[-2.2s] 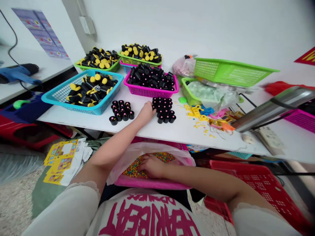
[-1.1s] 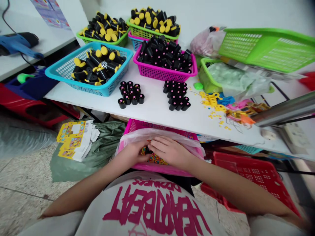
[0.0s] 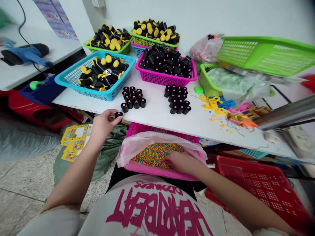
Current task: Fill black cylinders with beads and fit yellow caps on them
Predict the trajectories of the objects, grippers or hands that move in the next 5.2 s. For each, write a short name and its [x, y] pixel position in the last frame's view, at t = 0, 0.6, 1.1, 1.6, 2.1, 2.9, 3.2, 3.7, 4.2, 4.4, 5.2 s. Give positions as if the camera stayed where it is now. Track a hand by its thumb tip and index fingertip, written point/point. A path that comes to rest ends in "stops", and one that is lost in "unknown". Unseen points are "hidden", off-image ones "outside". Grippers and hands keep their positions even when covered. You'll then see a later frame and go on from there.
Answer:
black cylinder with pink center: [119, 115] [119, 109] [119, 110] [128, 122] [151, 136] [118, 102] stops
left hand: [122, 117]/[118, 111] [122, 111]/[118, 104] [122, 113]/[114, 102] [131, 127]/[121, 112] [153, 142]/[147, 121] [120, 109]/[111, 100] [148, 144]/[149, 130] [148, 145]/[154, 140] [139, 144]/[141, 145] [142, 144]/[146, 144] [146, 146]/[147, 143]
right hand: [170, 162]/[169, 166] [170, 161]/[168, 165] [159, 129]/[154, 128] [161, 129]/[152, 123] [155, 139]/[147, 130] [179, 148]/[179, 141] [185, 142]/[183, 143] [182, 154]/[183, 149] [186, 154]/[181, 153] [189, 149]/[185, 152] [184, 154]/[179, 153]

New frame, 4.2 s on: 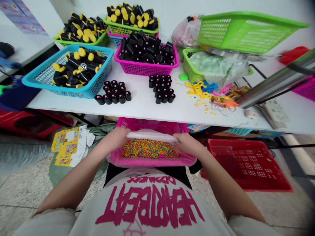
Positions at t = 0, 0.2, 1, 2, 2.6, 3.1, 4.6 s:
left hand: [128, 138]/[130, 139] [130, 137]/[134, 136] [134, 138]/[134, 136] [131, 135]/[134, 133] [139, 144]/[142, 137] [135, 112]/[140, 111] [152, 84]/[152, 77]
right hand: [174, 141]/[170, 140] [176, 136]/[174, 139] [172, 141]/[168, 141] [172, 139]/[173, 142] [163, 152]/[161, 154] [164, 155]/[157, 156] [166, 145]/[163, 146]

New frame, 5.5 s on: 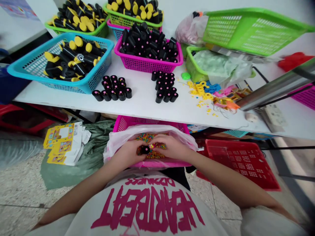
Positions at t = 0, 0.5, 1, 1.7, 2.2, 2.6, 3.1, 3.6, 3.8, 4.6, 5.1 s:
black cylinder with pink center: [145, 150] [146, 148] [115, 99] hidden hidden [118, 101] stops
black cylinder with pink center: [154, 76] [154, 76] [154, 76] [156, 75] [149, 91] [144, 148] [143, 145] [143, 138] [141, 132] [134, 107] [131, 95]
left hand: [145, 154]/[149, 148] [146, 153]/[150, 144] [120, 105]/[115, 93] [155, 77]/[157, 73] [150, 97]/[148, 89] [144, 153]/[144, 147] [145, 149]/[145, 143] [145, 145]/[143, 140] [143, 136]/[141, 130] [148, 102]/[143, 86] [155, 116]/[155, 108]
right hand: [154, 148]/[149, 146] [158, 145]/[149, 142] [158, 146]/[153, 148] [150, 152]/[143, 153] [152, 152]/[144, 150] [156, 144]/[144, 143] [151, 148]/[143, 145] [165, 143]/[156, 146] [159, 145]/[154, 144] [164, 141]/[160, 142] [153, 152]/[147, 152]

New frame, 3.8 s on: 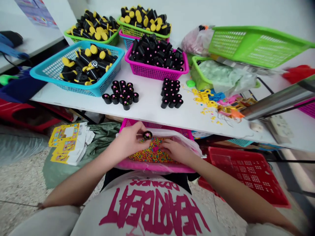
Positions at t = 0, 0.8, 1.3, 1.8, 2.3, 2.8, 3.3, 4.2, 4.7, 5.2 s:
black cylinder with pink center: [147, 136] [141, 111] [138, 100] stops
black cylinder with pink center: hidden hidden [161, 116] [147, 155] [148, 151] [144, 143] [131, 102] [133, 104] stops
black cylinder with pink center: hidden hidden hidden hidden hidden hidden hidden [160, 110] [144, 151] [141, 151]
small pink scoop: [156, 149] hidden hidden [156, 151] [159, 152] [161, 153] [156, 152] [146, 151] hidden hidden
left hand: [148, 139]/[147, 134] [154, 107]/[150, 92] [161, 121]/[161, 113] [149, 160]/[151, 153] [150, 157]/[152, 151] [147, 147]/[147, 139] [134, 106]/[130, 96] [160, 115]/[162, 108] [144, 156]/[148, 149] [142, 154]/[145, 145]
right hand: [163, 149]/[157, 149] [168, 146]/[163, 147] [156, 156]/[150, 157] [158, 151]/[151, 150] [154, 154]/[148, 152] [165, 151]/[158, 153] [149, 151]/[147, 152] [146, 157]/[140, 153] [152, 148]/[143, 149] unknown

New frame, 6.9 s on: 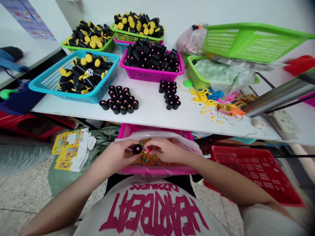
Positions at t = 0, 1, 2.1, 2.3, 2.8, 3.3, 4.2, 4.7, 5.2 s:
black cylinder with pink center: [137, 149] [119, 128] hidden hidden hidden hidden hidden hidden hidden
black cylinder with pink center: hidden hidden [163, 84] [164, 88] [132, 160] [136, 155] [107, 102] [108, 97] [108, 97]
small pink scoop: [147, 151] hidden hidden hidden [140, 151] [140, 147] hidden hidden hidden
left hand: [138, 153]/[142, 147] [123, 132]/[120, 126] [164, 90]/[164, 86] [166, 94]/[164, 88] [133, 163]/[135, 157] [138, 159]/[139, 152] [104, 109]/[102, 99] [167, 105]/[165, 97] [162, 86]/[162, 80]
right hand: [150, 152]/[142, 150] [161, 149]/[156, 152] [142, 159]/[132, 159] [143, 158]/[132, 158] [142, 152]/[133, 154] [138, 153]/[134, 152] [156, 152]/[151, 153] [138, 159]/[135, 159] [139, 160]/[134, 159]

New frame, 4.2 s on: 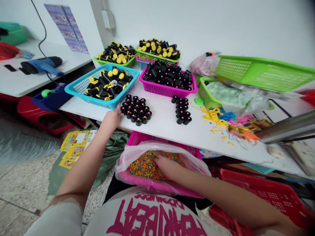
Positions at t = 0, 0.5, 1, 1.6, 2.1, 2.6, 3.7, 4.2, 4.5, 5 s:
black cylinder with pink center: [174, 100] [174, 100] [176, 96] [140, 164] [143, 163] [134, 144] hidden hidden hidden hidden
black cylinder with pink center: [180, 121] [180, 121] [180, 121] [180, 121] [180, 121] [180, 121] [181, 119] [148, 147] [143, 165] [144, 161]
left hand: [119, 116]/[119, 107] [178, 120]/[177, 112] [175, 101]/[175, 96] [142, 166]/[146, 161] [145, 167]/[147, 163] [137, 146]/[138, 139] [186, 123]/[178, 115] [148, 151]/[150, 144] [142, 167]/[144, 159] [144, 165]/[146, 158]
right hand: [161, 165]/[156, 166] [143, 170]/[140, 169] [144, 171]/[138, 169] [150, 163]/[143, 159] [150, 165]/[141, 160] [163, 165]/[157, 167] [141, 171]/[134, 169] [147, 167]/[143, 162] [151, 160]/[144, 159] [151, 164]/[145, 158]

